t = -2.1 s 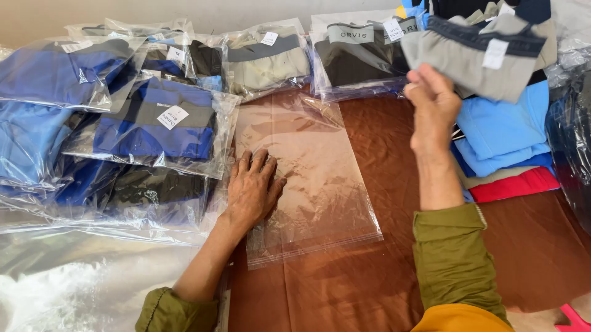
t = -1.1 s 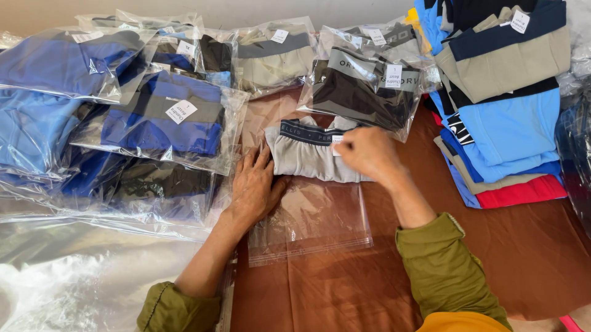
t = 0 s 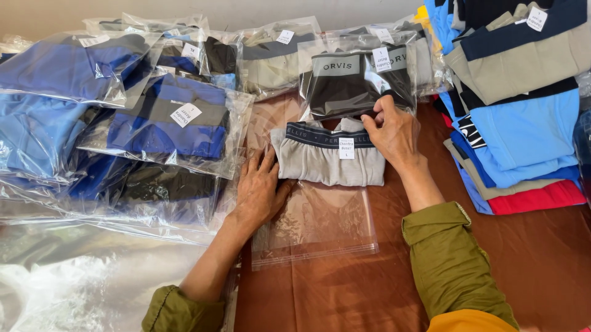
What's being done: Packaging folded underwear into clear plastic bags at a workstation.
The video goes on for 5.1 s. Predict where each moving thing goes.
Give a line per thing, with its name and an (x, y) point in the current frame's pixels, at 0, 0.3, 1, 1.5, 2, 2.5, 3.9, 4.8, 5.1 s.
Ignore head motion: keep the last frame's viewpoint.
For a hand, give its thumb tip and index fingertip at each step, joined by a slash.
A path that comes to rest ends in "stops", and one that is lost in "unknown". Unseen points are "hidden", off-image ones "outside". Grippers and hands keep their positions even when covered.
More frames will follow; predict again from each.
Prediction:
light gray underwear with navy waistband: (329, 155) (329, 155) (329, 155) (329, 155) (329, 155) (329, 155) (322, 157) (341, 147) (348, 143)
clear plastic bag: (310, 190) (310, 190) (310, 190) (310, 190) (310, 190) (310, 190) (310, 190) (315, 185) (330, 186)
bagged black Orvis underwear: (358, 79) (364, 77) (382, 54) (390, 48) stops
left hand: (295, 184)/(282, 163) (295, 184)/(282, 163) (293, 185)/(282, 163) (294, 184)/(282, 163) (295, 185)/(283, 163) (295, 185)/(283, 162) (297, 172)/(291, 168) (292, 195)/(293, 183) (324, 206)/(315, 180)
right hand: (364, 119)/(378, 111) (377, 109)/(384, 108) (407, 72)/(413, 66) (392, 85)/(421, 62) (356, 106)/(371, 76) (376, 112)/(375, 115) (348, 151)/(348, 128) (359, 155)/(365, 152) (373, 147)/(377, 147)

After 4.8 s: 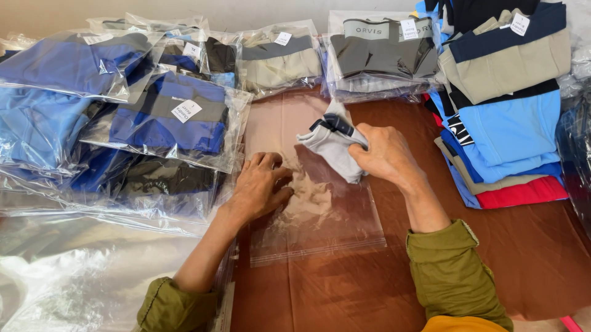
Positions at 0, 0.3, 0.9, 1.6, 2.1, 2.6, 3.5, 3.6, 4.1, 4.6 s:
light gray underwear with navy waistband: (337, 143) (344, 139) (343, 140) (339, 139) (358, 177) (342, 177) (319, 155) (315, 172) (310, 154) (318, 156)
clear plastic bag: (311, 180) (326, 181) (325, 183) (322, 185) (303, 163) (310, 156) (300, 147) (304, 156) (302, 149) (309, 148)
left hand: (289, 190)/(290, 178) (320, 200)/(311, 176) (335, 232)/(328, 219) (333, 209)/(336, 201) (303, 174)/(307, 169) (301, 162)/(306, 154) (293, 158)/(300, 150) (290, 154)/(298, 147) (315, 172)/(284, 134) (304, 186)/(287, 138)
right hand: (354, 150)/(360, 148) (367, 142)/(371, 143) (364, 146)/(369, 143) (360, 148)/(366, 148) (379, 178)/(380, 175) (360, 180)/(370, 179) (332, 176)/(340, 174) (324, 193)/(332, 188) (330, 150)/(332, 151) (367, 145)/(376, 148)

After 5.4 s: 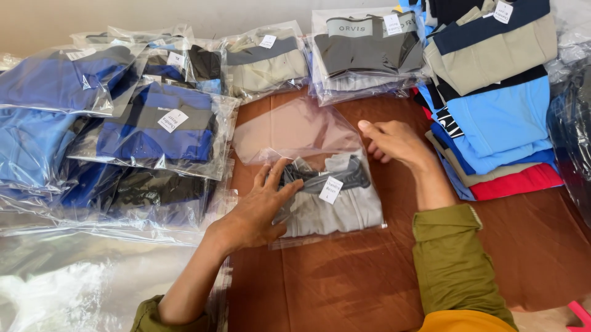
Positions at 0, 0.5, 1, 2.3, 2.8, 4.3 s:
light gray underwear with navy waistband: (328, 198) (335, 217) (333, 218) (320, 202) (319, 199) (312, 169)
clear plastic bag: (312, 171) (328, 181) (329, 179) (314, 162) (310, 150) (295, 129)
left hand: (280, 230)/(298, 186) (299, 238)/(310, 168) (275, 158)/(280, 172) (261, 160)/(265, 159) (275, 179)/(250, 146) (278, 213)/(272, 153)
right hand: (362, 124)/(365, 141) (376, 113)/(369, 128) (362, 132)/(360, 126) (357, 128)/(357, 133) (356, 142)/(355, 147) (353, 152)/(351, 137)

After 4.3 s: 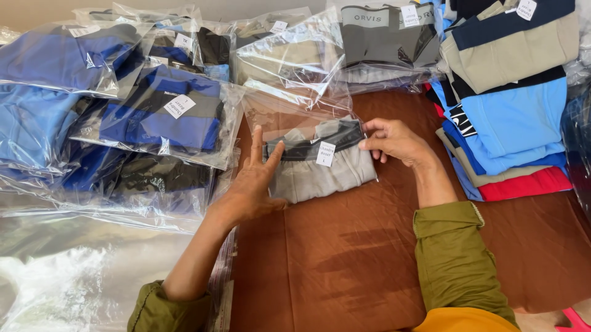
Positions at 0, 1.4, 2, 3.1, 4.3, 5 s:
light gray underwear with navy waistband: (320, 162) (303, 129) (313, 131) (333, 168) (313, 162) (313, 161)
clear plastic bag: (305, 120) (294, 97) (302, 105) (331, 154) (321, 179) (319, 176)
left hand: (284, 206)/(281, 144) (265, 156)/(262, 155) (267, 151)/(261, 151) (253, 150)/(243, 154) (286, 231)/(295, 223) (270, 197)/(264, 147)
right hand: (362, 147)/(361, 131) (354, 144)/(347, 103) (365, 112)/(375, 110) (419, 121)/(408, 114) (399, 165)/(392, 158) (359, 123)/(357, 122)

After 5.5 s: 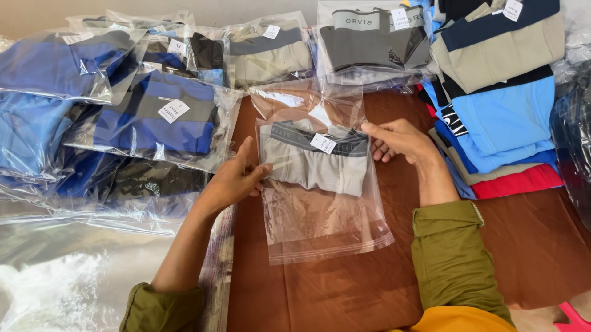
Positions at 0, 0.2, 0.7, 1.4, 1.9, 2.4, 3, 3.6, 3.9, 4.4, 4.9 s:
light gray underwear with navy waistband: (315, 159) (314, 158) (307, 154) (303, 147) (307, 144) (307, 148) (309, 140) (307, 141) (310, 140) (305, 144) (309, 148)
clear plastic bag: (318, 173) (318, 172) (314, 169) (310, 164) (317, 161) (311, 161) (312, 152) (313, 157) (315, 158) (308, 162) (307, 155)
left hand: (269, 167)/(251, 139) (272, 170)/(250, 142) (273, 163)/(248, 142) (275, 184)/(243, 140) (305, 183)/(289, 156) (302, 185)/(299, 188) (328, 205)/(287, 151) (295, 181)/(258, 139) (306, 193)/(270, 139) (304, 208)/(276, 142) (300, 201)/(265, 135)
right hand: (364, 125)/(366, 141) (362, 147)/(363, 145) (349, 156)/(351, 122) (358, 164)/(350, 109) (353, 139)/(352, 129) (316, 225)/(304, 221) (312, 170)/(304, 150) (315, 169)/(307, 152) (319, 165)/(310, 162) (322, 163)/(309, 159) (307, 202)/(289, 171)

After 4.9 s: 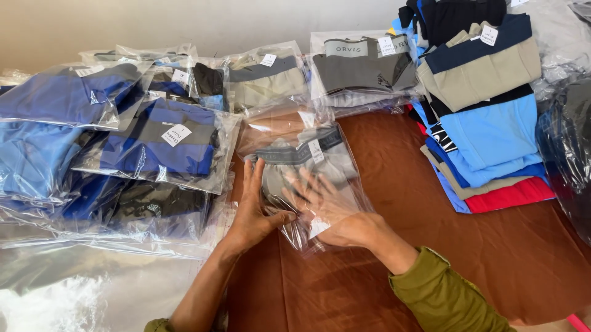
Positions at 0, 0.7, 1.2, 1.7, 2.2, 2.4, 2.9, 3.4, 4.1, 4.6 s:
light gray underwear with navy waistband: (303, 167) (305, 177) (314, 190) (317, 190) (318, 190) (318, 189) (319, 188) (314, 185) (303, 175) (303, 170)
clear plastic bag: (301, 173) (310, 191) (318, 202) (320, 204) (320, 204) (320, 202) (322, 200) (318, 196) (306, 188) (309, 186)
left hand: (296, 218)/(261, 156) (275, 240)/(281, 176) (282, 213)/(263, 171) (310, 242)/(286, 181) (318, 246)/(298, 190) (318, 234)/(296, 183) (311, 215)/(285, 173) (273, 203)/(258, 179) (270, 214)/(253, 188) (278, 199)/(264, 187)
right hand: (302, 220)/(285, 190) (353, 149)/(351, 147) (363, 149)/(362, 151) (370, 151)/(364, 154) (370, 147)/(366, 150) (370, 143)/(364, 148) (368, 150)/(370, 163) (358, 161)/(357, 165) (350, 170)/(354, 173) (355, 173)/(358, 177)

